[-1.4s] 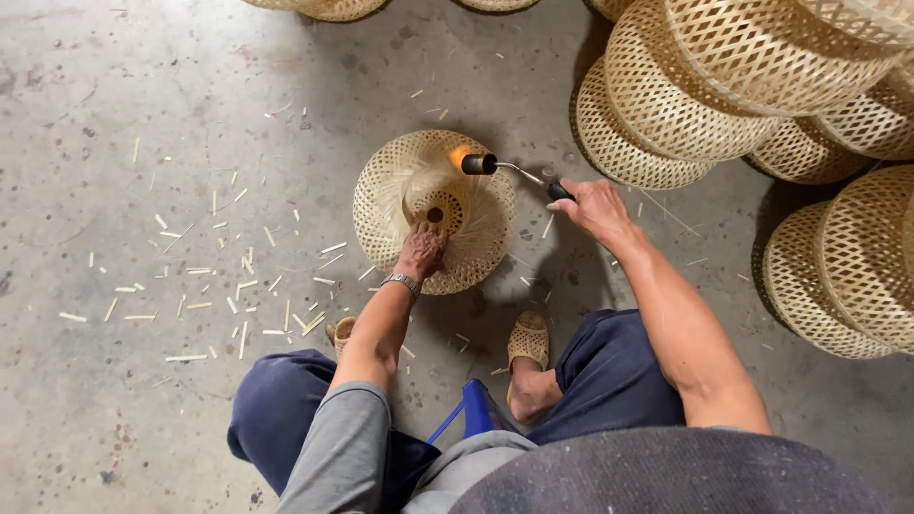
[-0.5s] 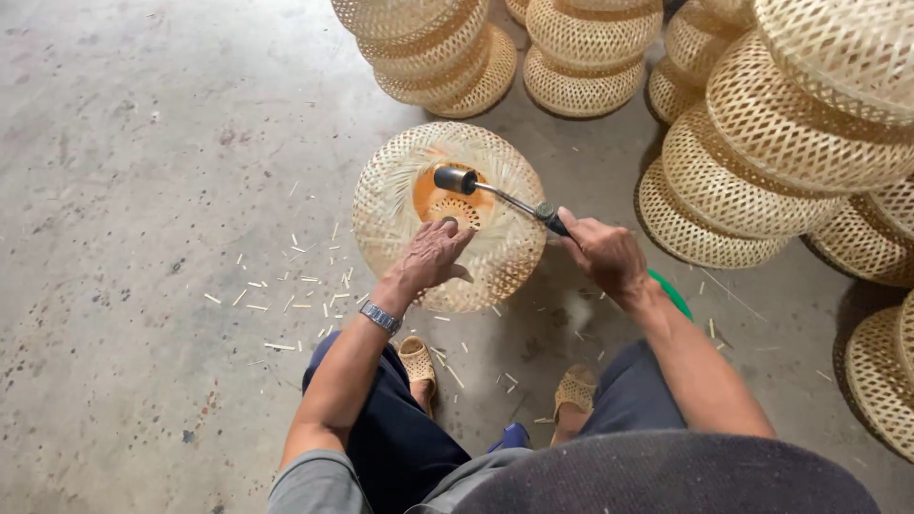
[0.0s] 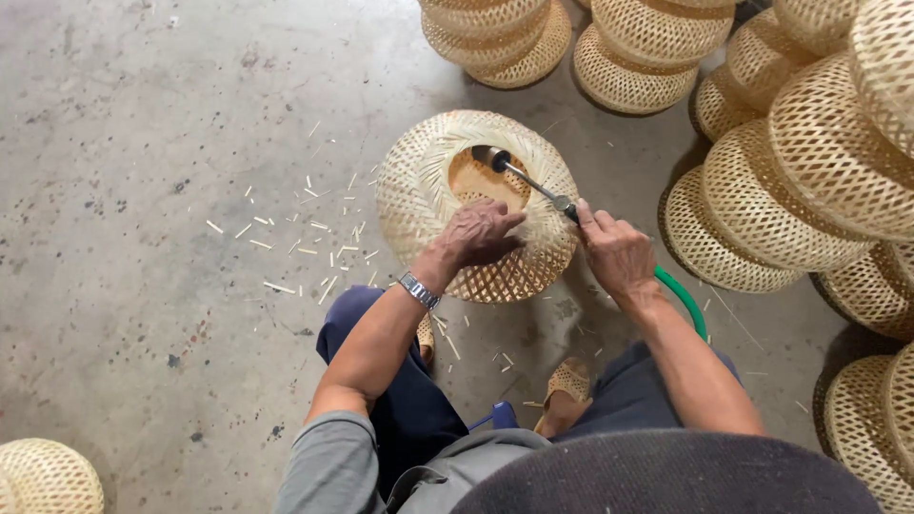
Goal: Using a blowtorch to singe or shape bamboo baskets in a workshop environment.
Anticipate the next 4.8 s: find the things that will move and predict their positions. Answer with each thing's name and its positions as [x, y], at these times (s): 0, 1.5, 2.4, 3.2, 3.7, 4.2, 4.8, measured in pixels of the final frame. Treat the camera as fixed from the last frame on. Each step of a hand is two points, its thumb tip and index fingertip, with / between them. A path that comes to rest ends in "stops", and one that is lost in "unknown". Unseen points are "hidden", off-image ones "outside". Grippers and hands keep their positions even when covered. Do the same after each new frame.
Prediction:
woven bamboo lampshade basket: [478, 206] [492, 141] [524, 130] [520, 139] [523, 141] [539, 149] [576, 162]
gas blowtorch with green hose: [531, 183] [539, 160] [556, 188] [553, 161] [561, 164] [548, 215] [566, 187]
left hand: [524, 248]/[515, 217] [506, 230]/[501, 227] [504, 217]/[502, 214] [504, 223]/[504, 217] [505, 225]/[504, 219] [508, 232]/[508, 229] [513, 239]/[512, 238]
right hand: [583, 230]/[580, 204] [574, 166]/[574, 164] [589, 199]/[589, 198] [603, 198]/[605, 173] [603, 199]/[611, 178] [581, 237]/[582, 220] [594, 231]/[591, 218]

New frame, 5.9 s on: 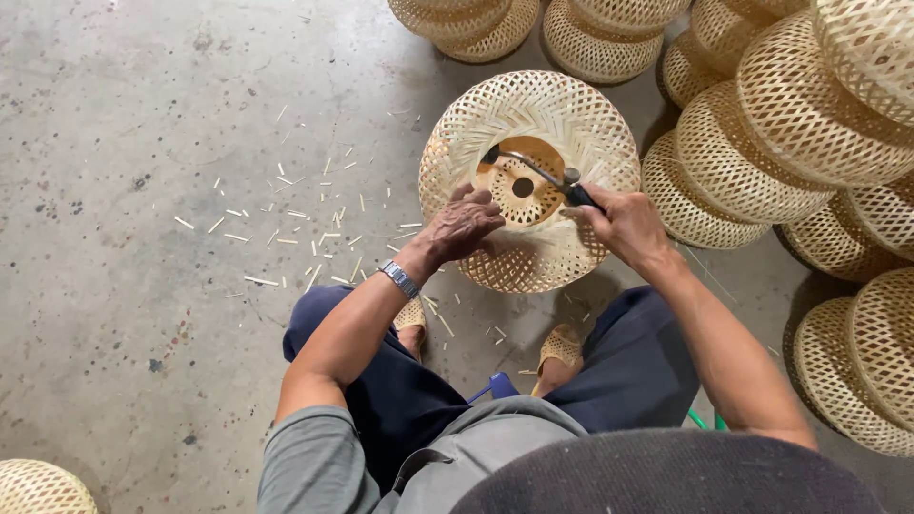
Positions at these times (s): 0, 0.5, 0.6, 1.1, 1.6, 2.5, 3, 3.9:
woven bamboo lampshade basket: [528, 180] [500, 205] [490, 209] [441, 210] [425, 153] [441, 147] [434, 147] [465, 130]
gas blowtorch with green hose: [537, 167] [537, 171] [536, 174] [491, 178] [488, 153] [488, 170] [480, 171] [516, 153]
left hand: [491, 254]/[495, 232] [498, 253]/[505, 224] [504, 251]/[511, 218] [513, 269]/[500, 233] [492, 239]/[488, 233] [475, 236]/[474, 234] [493, 232]/[491, 230] [492, 222]/[504, 199]
right hand: [575, 214]/[577, 191] [573, 220]/[582, 192] [586, 214]/[585, 192] [543, 200]/[532, 177] [520, 182]/[519, 183] [516, 150]/[519, 148] [508, 171]/[509, 169] [562, 174]/[560, 167]

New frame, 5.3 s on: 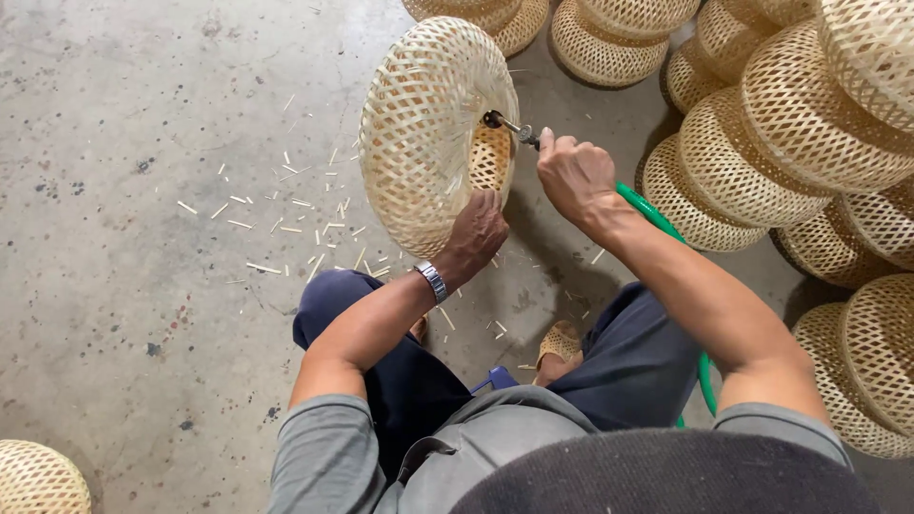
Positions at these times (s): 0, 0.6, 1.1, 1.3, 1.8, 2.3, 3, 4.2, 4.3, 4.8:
woven bamboo lampshade basket: [437, 136] [458, 122] [438, 155] [460, 126] [433, 129] [384, 112] [359, 128] [429, 131] [403, 106] [365, 86]
gas blowtorch with green hose: [513, 128] [500, 183] [573, 117] [672, 85] [708, 93] [699, 45] [695, 84] [694, 117] [667, 133] [552, 216]
left hand: [495, 225]/[484, 216] [496, 222]/[496, 208] [479, 190]/[464, 143] [401, 129]/[409, 107] [380, 164]/[405, 138] [331, 189]/[349, 158] [351, 205]/[372, 179] [362, 175]/[361, 151] [348, 168]/[350, 138] [300, 108]/[327, 90]
right hand: [558, 156]/[551, 128] [542, 201]/[536, 189] [629, 187]/[626, 161] [699, 184]/[710, 158] [708, 182]/[719, 163] [679, 142]/[699, 124] [693, 172]/[705, 160] [698, 202]/[716, 185] [685, 213]/[699, 193] [615, 274]/[613, 247]

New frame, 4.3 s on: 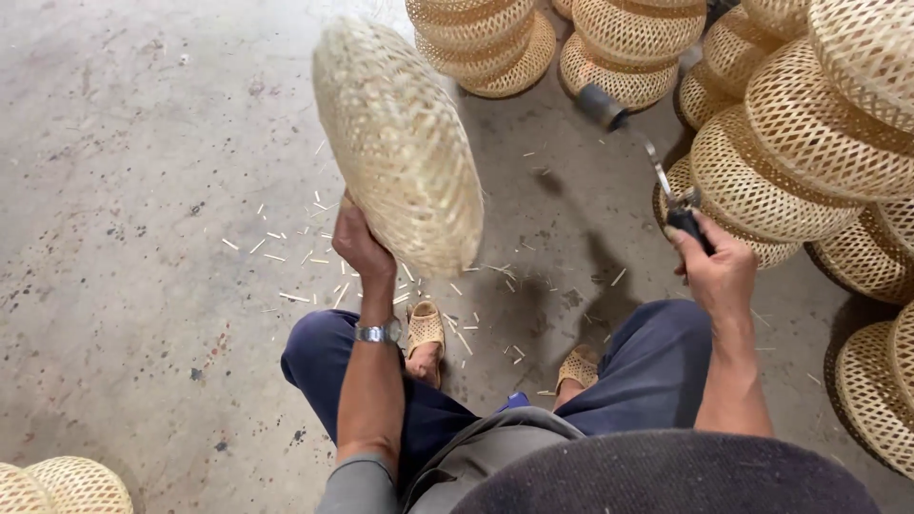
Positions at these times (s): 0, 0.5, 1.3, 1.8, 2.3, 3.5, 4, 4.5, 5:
woven bamboo lampshade basket: [398, 147] [368, 132] [327, 168] [324, 162] [334, 180] [321, 170] [314, 158] [322, 171] [325, 177]
gas blowtorch with green hose: [653, 154] [548, 240] [509, 232] [505, 223] [510, 212] [509, 207] [506, 214] [500, 219] [508, 213]
left hand: [350, 205]/[354, 178] [311, 155]/[336, 138] [286, 169]/[308, 181] [284, 179]/[299, 157] [277, 182]/[298, 156] [265, 188]/[276, 168] [289, 178]/[293, 156] [278, 180]/[301, 155] [300, 179]/[307, 160]
right hand: [678, 231]/[692, 210] [614, 294]/[611, 267] [566, 280]/[567, 252] [556, 276]/[557, 247] stops

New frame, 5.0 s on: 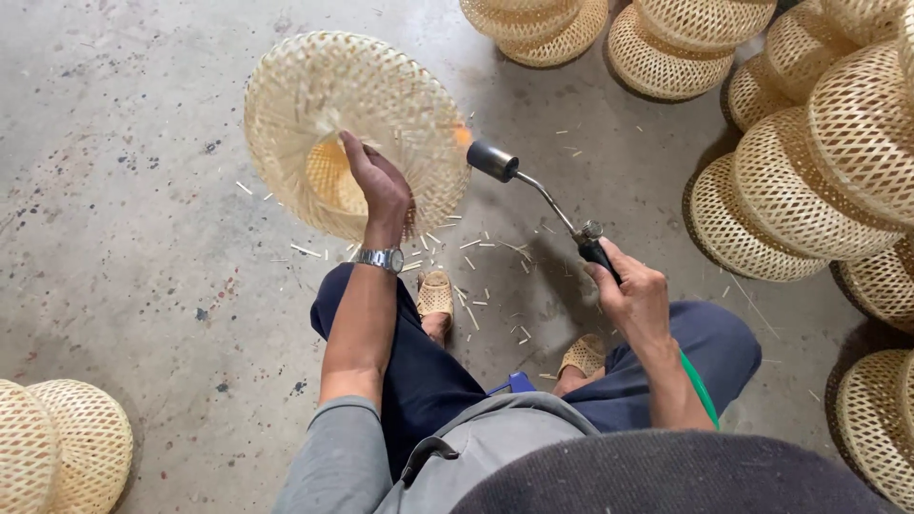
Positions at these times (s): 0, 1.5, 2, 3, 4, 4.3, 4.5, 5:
woven bamboo lampshade basket: [357, 136] [360, 126] [354, 116] [353, 113] [408, 103] [436, 104] [449, 102] [488, 119]
gas blowtorch with green hose: [547, 197] [540, 187] [553, 156] [538, 174] [616, 115] [667, 104] [707, 82] [682, 37]
left hand: [333, 134]/[340, 115] [318, 139]/[340, 133] [369, 135]/[372, 148] [319, 134]/[334, 126] [445, 164]/[431, 155] [479, 189]/[462, 185] [493, 203]/[473, 203] [503, 223]/[494, 217]
right hand: [590, 267]/[599, 237] [589, 256]/[600, 226] [595, 234]/[609, 201] [601, 242]/[611, 207] [701, 180]/[711, 134] [769, 175]/[777, 131] [797, 160]/[811, 118] [769, 114]/[781, 64]

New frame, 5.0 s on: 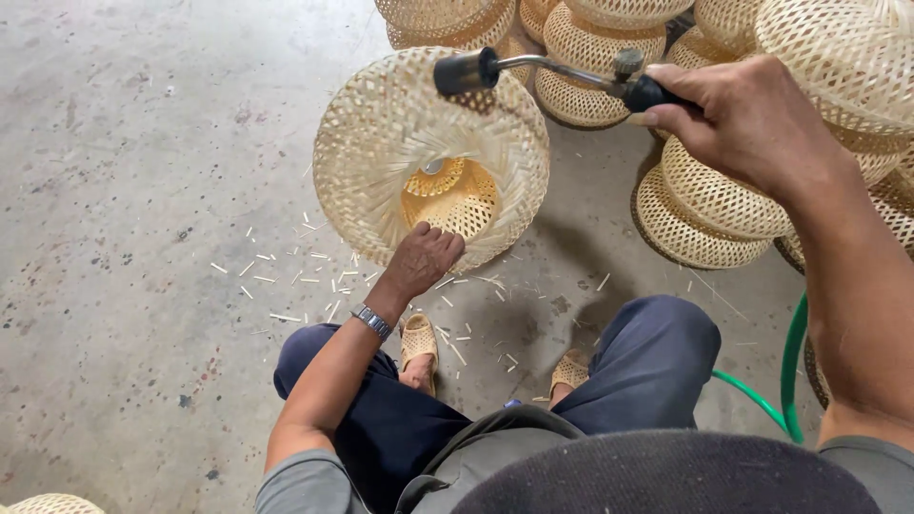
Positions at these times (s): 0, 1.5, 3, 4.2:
woven bamboo lampshade basket: [430, 160] [418, 177] [340, 177] [283, 165]
gas blowtorch with green hose: [566, 70] [632, 84] [531, 82] [538, 116]
left hand: [460, 251]/[450, 247] [374, 213]/[377, 202] [287, 271]/[301, 244] [247, 277]/[265, 249]
right hand: [648, 121]/[648, 80] [733, 137]/[728, 111] [617, 135]/[612, 103] [621, 160]/[614, 134]

